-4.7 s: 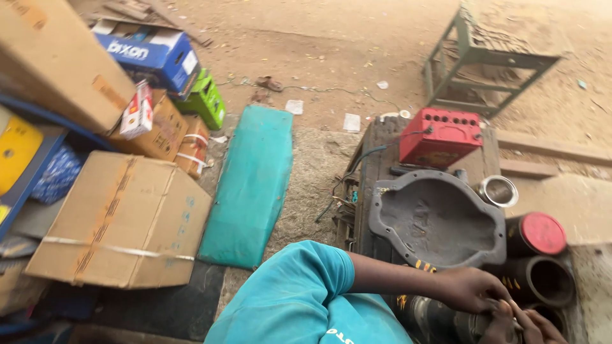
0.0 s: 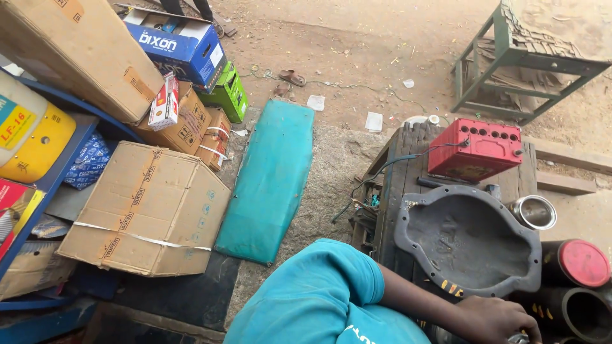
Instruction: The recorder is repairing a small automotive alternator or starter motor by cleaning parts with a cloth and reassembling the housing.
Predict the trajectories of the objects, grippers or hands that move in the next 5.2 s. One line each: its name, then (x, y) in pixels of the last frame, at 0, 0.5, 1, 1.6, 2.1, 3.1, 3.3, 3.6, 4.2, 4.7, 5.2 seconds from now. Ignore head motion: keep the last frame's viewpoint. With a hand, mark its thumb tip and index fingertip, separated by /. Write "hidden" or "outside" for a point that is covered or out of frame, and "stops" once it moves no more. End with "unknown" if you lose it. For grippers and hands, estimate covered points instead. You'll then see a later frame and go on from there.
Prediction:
starter motor with silver end cap: (497, 338) outside outside outside outside outside outside outside (479, 340) outside outside
small metal socket: hidden hidden hidden hidden outside outside outside (509, 343) (513, 340) outside outside
left hand: outside/(535, 343) outside/(531, 341) outside outside outside outside outside outside (504, 342)/(510, 330) outside/(539, 343) outside/(520, 337)

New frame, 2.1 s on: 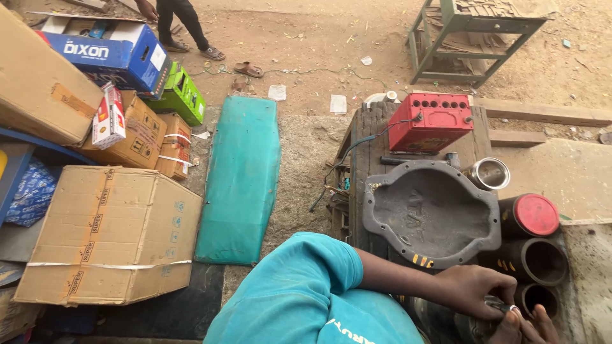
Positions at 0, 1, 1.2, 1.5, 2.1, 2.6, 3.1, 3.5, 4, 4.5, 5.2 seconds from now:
starter motor with silver end cap: (469, 317) (455, 321) (453, 313) (449, 309) (442, 301) (446, 304) (442, 310) (438, 300) (431, 303) (434, 302) (444, 301)
small metal socket: (514, 310) (498, 309) (490, 303) (486, 300) (489, 297) (495, 301) (492, 300) (439, 246) (422, 237) (402, 228) (388, 226)
left hand: (502, 319)/(505, 305) (493, 318)/(510, 310) (486, 307)/(494, 304) (483, 306)/(501, 304) (482, 300)/(486, 287) (484, 307)/(513, 295) (495, 312)/(495, 293) (442, 247)/(449, 251) (428, 241)/(436, 245) (408, 231)/(416, 234) (391, 226)/(398, 227)
right hand: (517, 315)/(527, 318) (504, 316)/(502, 312) (499, 307)/(497, 309) (497, 304)/(500, 302) (496, 301)/(498, 300) (498, 308)/(499, 303) (507, 328)/(505, 318) (468, 288)/(483, 302) (464, 293)/(478, 307) (464, 290)/(477, 298) (475, 291)/(492, 298)

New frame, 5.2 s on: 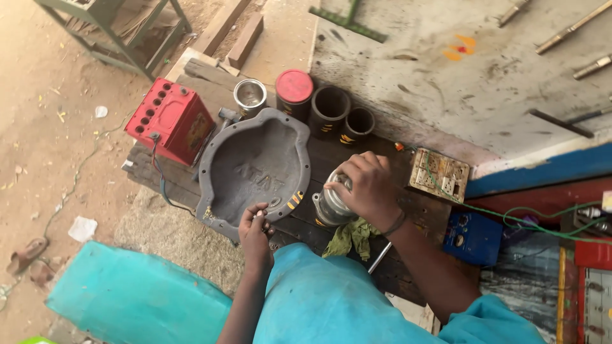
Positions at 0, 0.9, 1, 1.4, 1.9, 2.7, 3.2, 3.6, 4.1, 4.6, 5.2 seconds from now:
starter motor with silver end cap: (338, 199) (335, 204) (332, 201) (342, 197) (342, 197) (342, 197) (342, 198) (346, 195) (346, 194) stops
left hand: (262, 212)/(266, 205) (218, 314)/(221, 306) (213, 334)/(216, 332) (215, 336)/(219, 341) (271, 256)/(275, 255) (253, 280)/(257, 279) (307, 238)/(299, 226) (352, 215)/(352, 203) (351, 212)/(350, 203) (356, 210)/(343, 204) (356, 208)/(345, 205)
right hand: (329, 186)/(338, 176) (332, 179)/(330, 172) (328, 174)/(326, 168) (349, 154)/(346, 147) (368, 194)/(366, 185) (263, 220)/(260, 206) (344, 172)/(353, 167) (353, 172)/(352, 166) (351, 172)/(350, 165) (351, 170)/(355, 167) (348, 169)/(356, 166)

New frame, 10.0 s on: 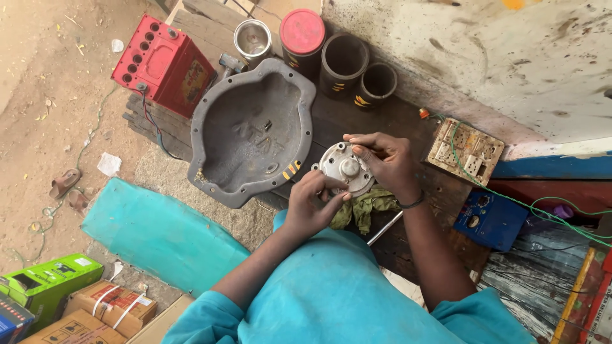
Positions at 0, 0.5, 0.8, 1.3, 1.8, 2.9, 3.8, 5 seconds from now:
right hand: (354, 148)/(352, 141) (425, 121)/(388, 136) (401, 125)/(377, 133) (398, 126)/(379, 133) (386, 127)/(376, 132) (371, 134)/(363, 131) (355, 141)/(362, 133) (352, 145)/(363, 130)

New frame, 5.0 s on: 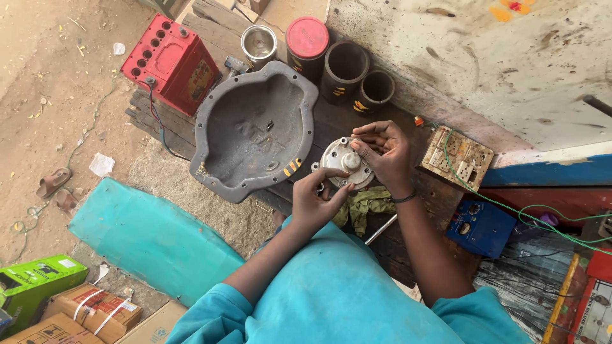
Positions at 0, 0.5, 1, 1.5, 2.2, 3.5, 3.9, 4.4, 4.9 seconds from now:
small metal socket: (320, 187) (319, 192) (250, 154) (255, 148) (260, 140) stops
left hand: (350, 188)/(343, 175) (349, 188)/(344, 176) (266, 142)/(260, 138) (265, 143)/(263, 137) (344, 128)/(346, 132) stops

